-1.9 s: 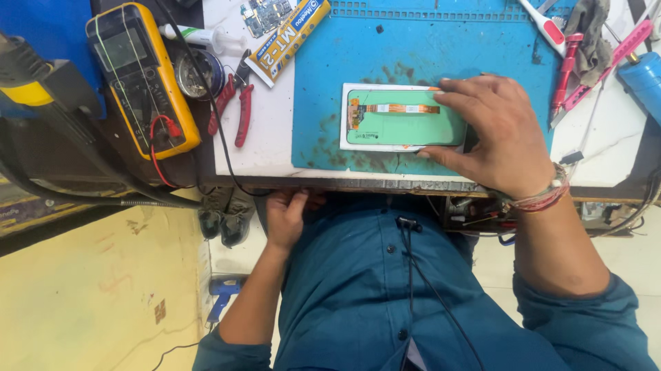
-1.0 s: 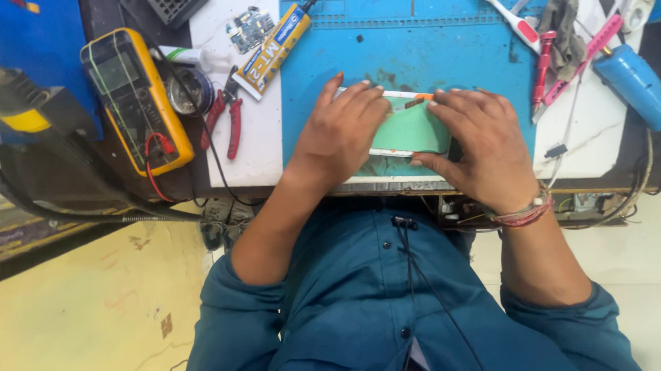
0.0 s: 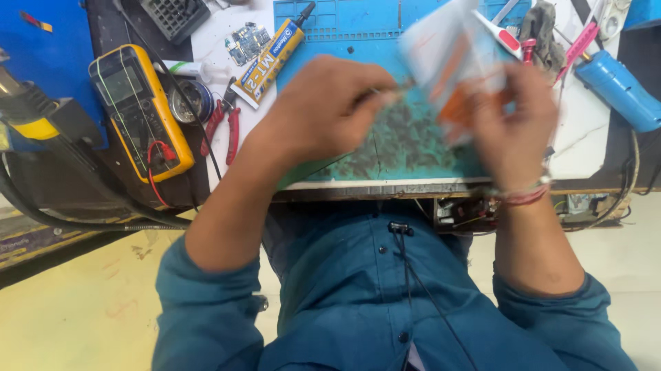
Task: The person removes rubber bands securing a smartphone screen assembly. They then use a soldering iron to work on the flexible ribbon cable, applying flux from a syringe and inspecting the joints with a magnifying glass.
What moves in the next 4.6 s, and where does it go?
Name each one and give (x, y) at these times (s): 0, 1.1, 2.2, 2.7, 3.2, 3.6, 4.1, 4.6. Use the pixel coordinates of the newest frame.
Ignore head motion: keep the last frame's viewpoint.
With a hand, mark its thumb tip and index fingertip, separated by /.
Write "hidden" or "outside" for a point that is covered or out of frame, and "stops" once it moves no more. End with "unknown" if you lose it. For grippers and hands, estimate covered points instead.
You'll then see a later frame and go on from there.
green-backed phone screen with ribbon cable: (308, 168) (283, 133) (292, 133) stops
white and orange screen box: (458, 70) (554, 48) stops
left hand: (382, 95)/(389, 88) (358, 149)/(373, 118) (347, 154)/(341, 127) (334, 158)/(332, 139) (338, 146)/(338, 135) (334, 151)/(336, 147) (150, 21)/outside (213, 95)/(210, 68)
right hand: (464, 86)/(488, 68) (404, 135)/(408, 117) (392, 146)/(394, 117) (398, 142)/(401, 114) (405, 142)/(407, 113) (396, 157)/(397, 128) (385, 150)/(385, 122) (397, 152)/(412, 120)

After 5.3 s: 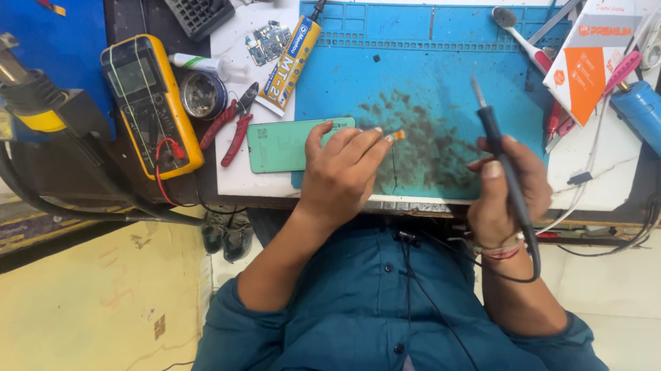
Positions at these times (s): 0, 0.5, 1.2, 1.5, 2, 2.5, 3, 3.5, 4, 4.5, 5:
green-backed phone screen with ribbon cable: (299, 145) (299, 146) (293, 149) stops
black soldering iron: (503, 163) (467, 178) (446, 192) (447, 191) (444, 192) (441, 191) (441, 192) (446, 191) (442, 190) stops
left hand: (379, 157)/(390, 137) (371, 157)/(387, 142) (364, 158)/(380, 135) (365, 158)/(378, 135) (364, 158)/(378, 135) (356, 156)/(371, 137) stops
right hand: (494, 165)/(507, 144) (453, 165)/(461, 150) (420, 173)/(428, 165) (421, 172)/(430, 166) (418, 171)/(425, 166) (414, 172)/(422, 165) (413, 171)/(422, 165) (417, 169)/(424, 163) (411, 168)/(418, 163) stops

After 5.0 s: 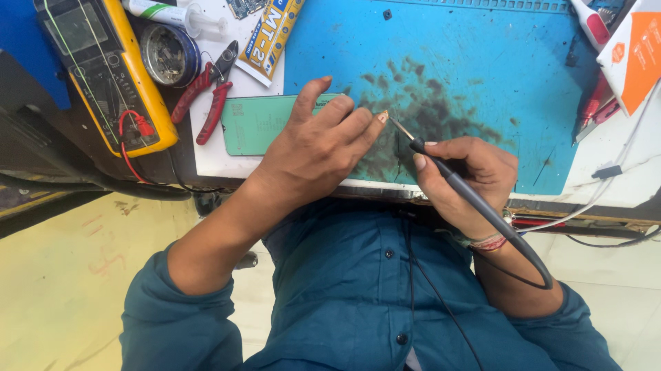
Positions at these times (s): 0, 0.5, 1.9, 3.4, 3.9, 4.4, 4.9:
black soldering iron: (454, 181) (454, 181) (454, 180) (453, 177) (454, 177) (493, 143) (514, 61)
right hand: (421, 153)/(429, 147) (421, 153)/(428, 146) (421, 152)/(429, 146) (421, 151)/(429, 144) (420, 151)/(429, 144) (467, 118)/(483, 98) (465, 132)/(473, 118)

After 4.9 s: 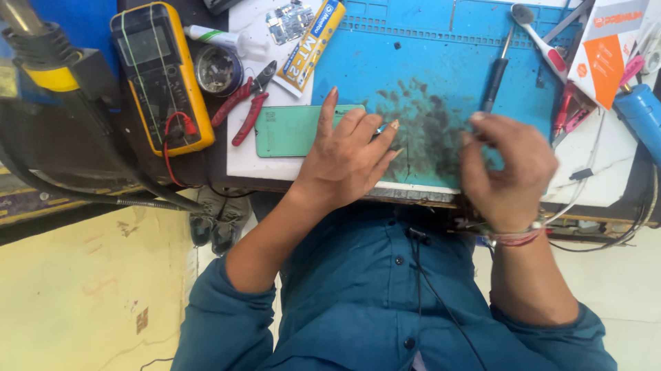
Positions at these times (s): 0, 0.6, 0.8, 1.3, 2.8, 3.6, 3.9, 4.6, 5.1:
white and orange screen box: (607, 43) (607, 43) (607, 43) (607, 43) (648, 28) (637, 13) stops
clear flux syringe: (227, 39) (227, 39) (227, 39) (249, 36) (358, 80) (404, 65) (404, 65) (404, 66) (402, 48)
curved metal tweezers: hidden hidden hidden hidden hidden (490, 80) (486, 80) (485, 77) (509, 86)
left hand: (391, 156)/(393, 126) (387, 167)/(391, 140) (387, 167)/(398, 128) (390, 162)/(395, 137) (382, 92)/(373, 65) (413, 75)/(407, 48) (412, 75)/(407, 48) (411, 75)/(407, 47) (399, 66)/(402, 18)
right hand: (466, 133)/(473, 119) (340, 172)/(335, 154) (312, 137)/(300, 112) (271, 55)/(274, 45) (646, 26)/(644, 23) (476, 82)/(487, 74) (471, 79)/(480, 76) (473, 74)/(478, 66) (522, 91)/(512, 79)

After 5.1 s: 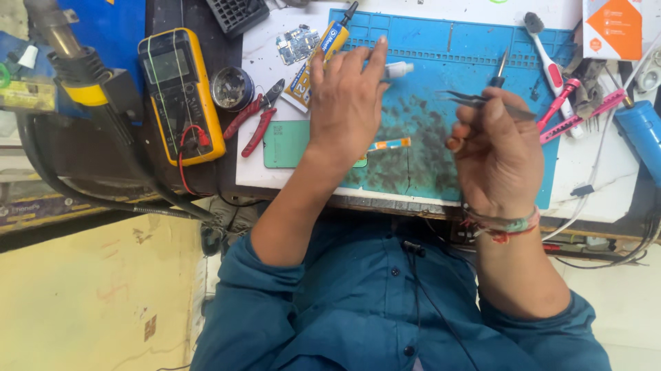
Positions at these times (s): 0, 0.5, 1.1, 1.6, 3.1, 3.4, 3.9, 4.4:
clear flux syringe: (388, 71) (368, 80) stops
curved metal tweezers: (487, 104) (503, 166) (442, 164) (431, 157) (421, 154) stops
left hand: (386, 87)/(386, 44) (380, 165)/(382, 150) (390, 165)/(394, 151) (377, 157)/(397, 138) (389, 162)/(397, 140) stops
right hand: (499, 109)/(491, 97) (504, 166)/(503, 160) (437, 174)/(440, 166) (428, 169)/(431, 160) (423, 168)/(421, 161) stops

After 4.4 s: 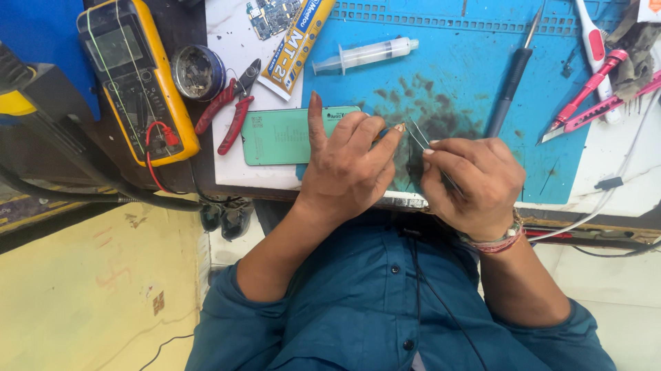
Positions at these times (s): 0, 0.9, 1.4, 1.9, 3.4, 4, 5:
black soldering iron: (509, 90) (509, 90) (517, 86) (547, 118) (468, 188) (461, 193) (460, 194)
curved metal tweezers: (431, 151) (459, 56) stops
left hand: (391, 156)/(400, 128) (395, 150)/(397, 125) (397, 150)/(399, 127) (396, 150)/(398, 127) (375, 147)/(393, 129) (392, 163)/(393, 128) (393, 162)/(393, 128)
right hand: (433, 161)/(431, 156) (493, 124)/(543, 108) (514, 120)/(523, 111) (519, 88)/(552, 72) (446, 175)/(454, 164) (436, 176)/(449, 172) (434, 177)/(448, 175)

